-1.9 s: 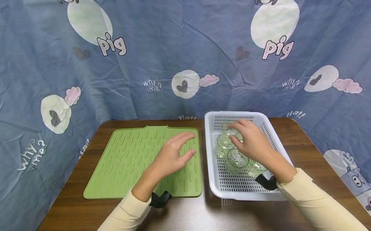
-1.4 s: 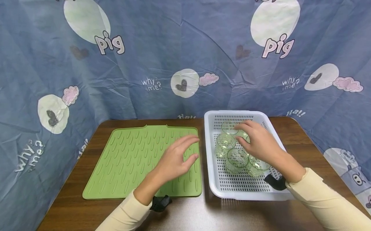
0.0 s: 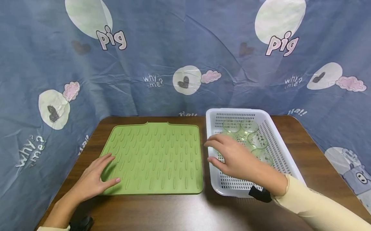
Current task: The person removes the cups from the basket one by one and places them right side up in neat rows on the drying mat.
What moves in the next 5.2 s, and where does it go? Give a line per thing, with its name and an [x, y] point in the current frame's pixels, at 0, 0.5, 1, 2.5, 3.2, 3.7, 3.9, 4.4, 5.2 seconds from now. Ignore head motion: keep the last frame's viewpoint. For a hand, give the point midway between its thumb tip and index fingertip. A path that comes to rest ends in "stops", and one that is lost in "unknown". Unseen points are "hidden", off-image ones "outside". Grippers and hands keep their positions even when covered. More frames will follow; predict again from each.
left hand: [114, 167] [105, 176] stops
right hand: [200, 152] [190, 155] [195, 151] [252, 142] [252, 148] [252, 153] [251, 155] [250, 159] [251, 159]

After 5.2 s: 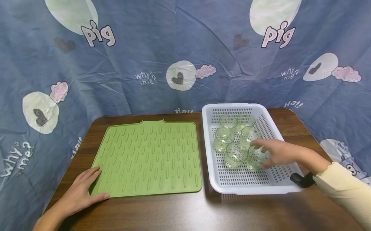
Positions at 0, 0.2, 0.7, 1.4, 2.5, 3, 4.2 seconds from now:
clear green glass cup: [257, 157] [258, 156] [259, 145] [252, 130] [215, 118] [190, 115] [184, 112]
right hand: [249, 156] [249, 153] [251, 143] [245, 126] [207, 113] [181, 112] [177, 107]

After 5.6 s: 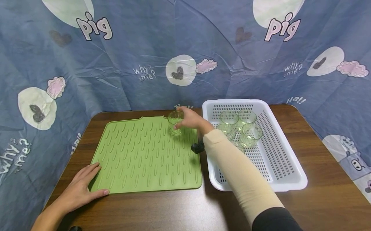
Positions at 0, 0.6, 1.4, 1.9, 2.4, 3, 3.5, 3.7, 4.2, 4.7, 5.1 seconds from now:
right hand: [170, 118] [170, 120] [170, 118] [174, 106] [188, 113] [212, 111] [238, 110] [243, 113] [245, 125] [243, 130] [241, 132]

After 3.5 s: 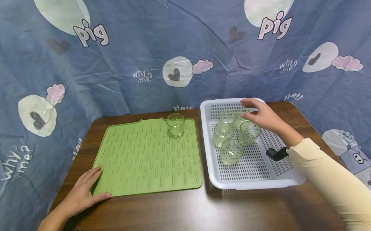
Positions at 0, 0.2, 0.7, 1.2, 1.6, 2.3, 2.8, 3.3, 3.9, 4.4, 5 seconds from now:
clear green glass cup: [249, 133] [249, 133] [249, 133] [249, 133] [247, 134] [247, 134] [247, 133] [247, 128] [249, 120] [238, 116] [219, 117]
right hand: [234, 108] [240, 111] [243, 123] [241, 129] [239, 131] [238, 132] [238, 131] [239, 126] [239, 117] [229, 115] [210, 116]

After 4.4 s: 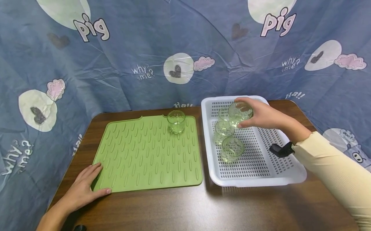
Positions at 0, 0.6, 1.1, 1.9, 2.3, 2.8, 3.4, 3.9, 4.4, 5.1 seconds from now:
clear green glass cup: [239, 114] [221, 114] [198, 118] [167, 127] [150, 121] [145, 115] [148, 114] [152, 120] [154, 122] [155, 123]
right hand: [230, 113] [211, 113] [189, 118] [158, 127] [143, 120] [138, 112] [142, 113] [143, 116] [146, 117] [147, 119]

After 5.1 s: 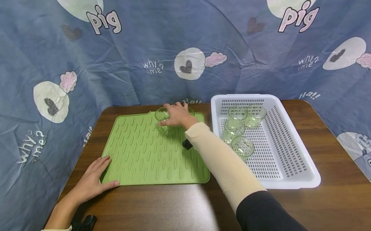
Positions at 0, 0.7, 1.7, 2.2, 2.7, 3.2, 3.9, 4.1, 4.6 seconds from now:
right hand: [156, 114] [164, 98] [220, 99] [248, 102] [252, 103] [248, 106] [245, 110] stops

